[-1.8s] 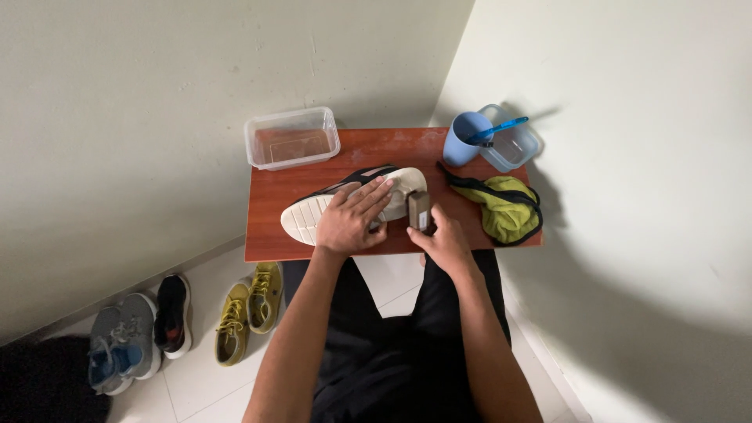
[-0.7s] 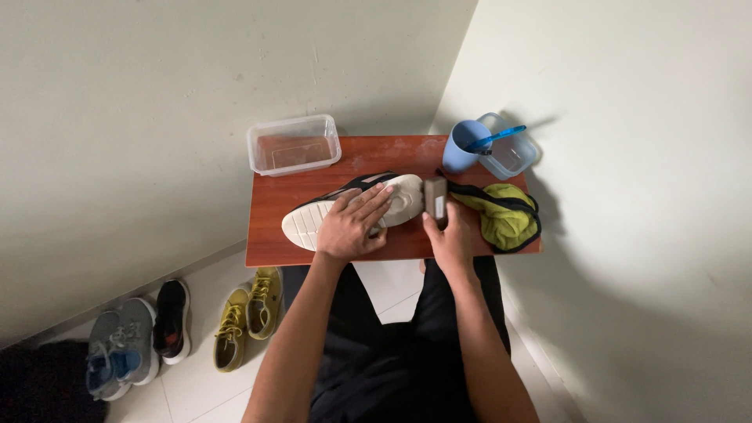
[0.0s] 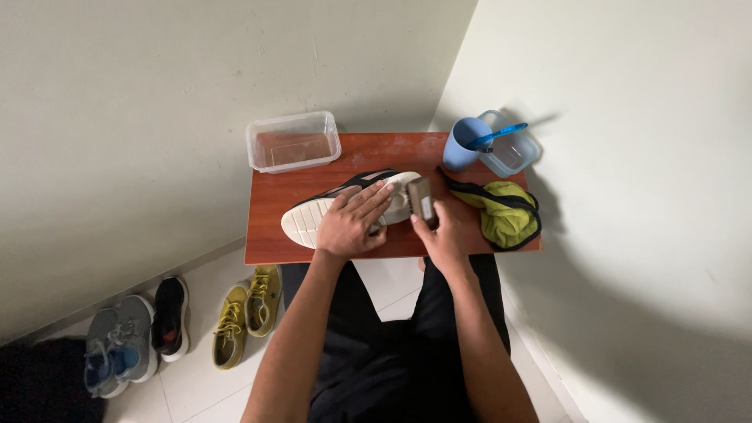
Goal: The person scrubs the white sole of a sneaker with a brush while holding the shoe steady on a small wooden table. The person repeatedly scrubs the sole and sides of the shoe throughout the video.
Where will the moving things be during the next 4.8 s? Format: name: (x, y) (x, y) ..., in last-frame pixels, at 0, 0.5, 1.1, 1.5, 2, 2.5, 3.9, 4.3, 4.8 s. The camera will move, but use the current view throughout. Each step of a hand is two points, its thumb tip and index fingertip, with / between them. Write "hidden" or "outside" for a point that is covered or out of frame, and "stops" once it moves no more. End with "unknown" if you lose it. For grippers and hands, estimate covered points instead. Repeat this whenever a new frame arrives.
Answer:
brown wooden shoe brush: (421, 201) (431, 186) (421, 201) (426, 209) (435, 207) (437, 207) (430, 203) (423, 196) (424, 179)
right hand: (413, 214)/(434, 199) (419, 197)/(439, 186) (409, 213)/(428, 198) (415, 221)/(429, 213) (424, 215)/(435, 217) (425, 217)/(439, 207) (421, 217)/(443, 202) (413, 210)/(434, 195) (413, 195)/(437, 181)

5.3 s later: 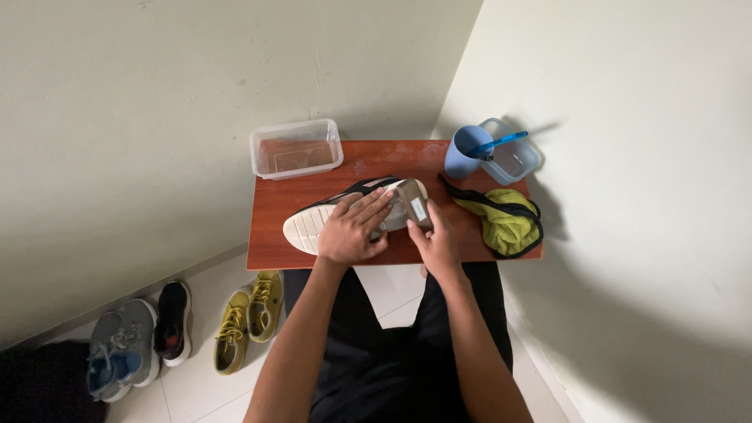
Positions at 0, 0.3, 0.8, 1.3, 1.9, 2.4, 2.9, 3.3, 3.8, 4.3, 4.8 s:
brown wooden shoe brush: (415, 206) (424, 210) (416, 224) (413, 228) (430, 211) (434, 203) (427, 192) (420, 195) (415, 199) (422, 204) (412, 219)
right hand: (406, 220)/(427, 199) (416, 224)/(436, 204) (410, 238)/(420, 221) (411, 241)/(420, 224) (426, 227)/(439, 205) (426, 217)/(439, 203) (414, 205)/(428, 194) (413, 209)/(429, 198) (402, 213)/(418, 201) (409, 217)/(424, 205) (401, 231)/(416, 214)

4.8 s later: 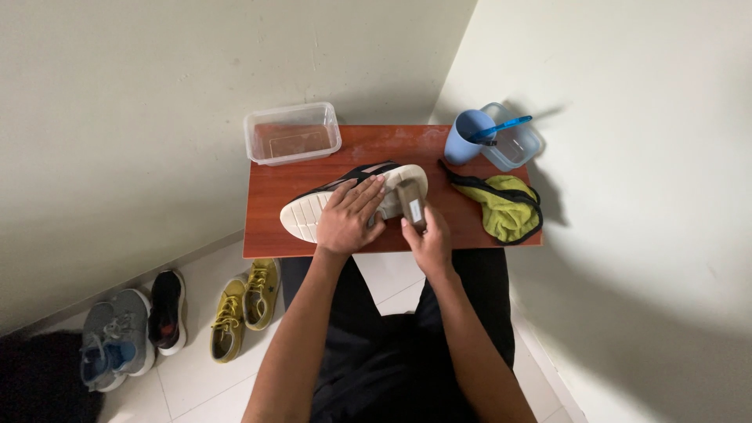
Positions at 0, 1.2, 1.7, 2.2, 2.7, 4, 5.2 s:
brown wooden shoe brush: (412, 207) (426, 200) (431, 199) (415, 210) (408, 212) (421, 203) (430, 194)
right hand: (402, 219)/(416, 201) (416, 212)/(432, 200) (421, 211)/(432, 196) (406, 222)/(424, 230) (399, 225)/(413, 215) (412, 216)/(427, 199) (418, 207)/(434, 194)

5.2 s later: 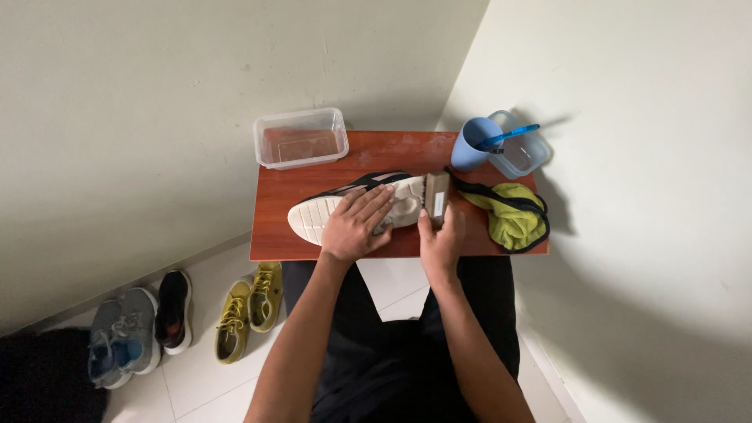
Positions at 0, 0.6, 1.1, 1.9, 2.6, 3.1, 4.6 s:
brown wooden shoe brush: (436, 200) (415, 217) (424, 216) (413, 223) (426, 215) (431, 211) (420, 219)
right hand: (423, 212)/(440, 200) (407, 230)/(422, 213) (415, 229)/(430, 212) (407, 236)/(421, 223) (419, 225)/(432, 213) (422, 221)/(436, 216) (411, 230)/(426, 215)

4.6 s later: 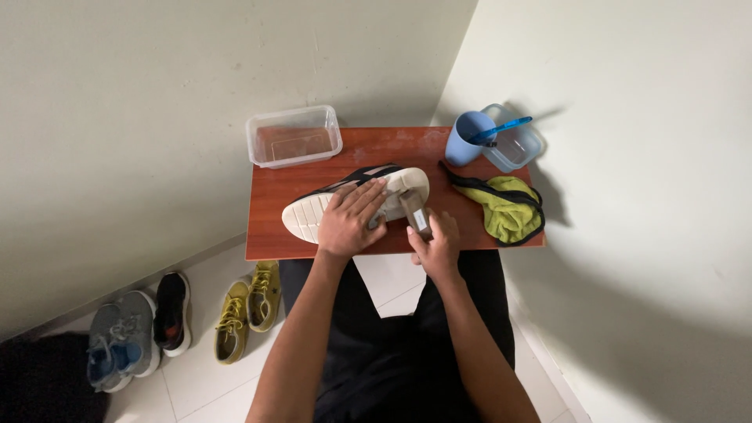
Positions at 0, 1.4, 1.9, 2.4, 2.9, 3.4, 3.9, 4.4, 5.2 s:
brown wooden shoe brush: (416, 215) (409, 187) (418, 223) (418, 208) (400, 200) (397, 199) (403, 200) (406, 200) (410, 205)
right hand: (407, 227)/(422, 211) (400, 203)/(418, 194) (411, 238)/(427, 229) (432, 218)/(429, 189) (373, 224)/(413, 174) (374, 217)/(407, 182) (378, 214)/(409, 186) (381, 215)/(412, 186) (382, 222)/(413, 194)

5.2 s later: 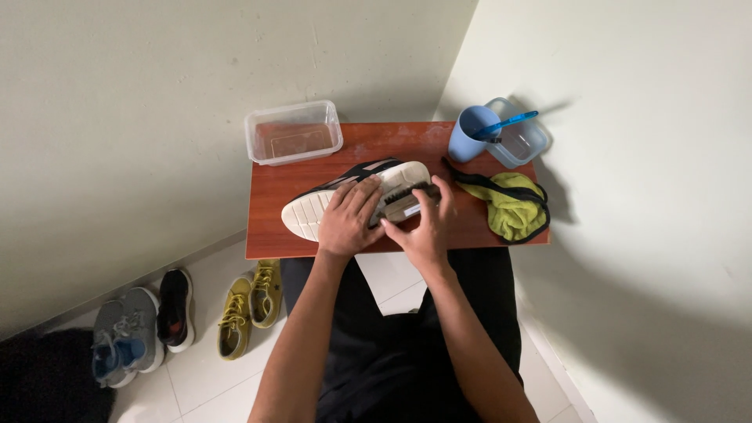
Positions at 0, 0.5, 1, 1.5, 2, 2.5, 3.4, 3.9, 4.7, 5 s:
brown wooden shoe brush: (411, 203) (429, 201) (415, 204) (417, 182) (422, 176) (405, 182) (420, 182) (419, 190) (417, 192) (427, 186)
left hand: (386, 215)/(382, 189) (386, 214)/(383, 189) (386, 214)/(384, 188) (394, 219)/(385, 178) (389, 213)/(387, 176) (384, 202)/(382, 171) (386, 208)/(383, 173) stops
right hand: (383, 221)/(415, 192) (400, 213)/(435, 189) (387, 221)/(421, 192) (407, 216)/(421, 168) (396, 196)/(441, 158) (380, 205)/(422, 160) (393, 199)/(433, 164) (390, 208)/(428, 176) (386, 211)/(422, 180) (393, 203)/(439, 174)

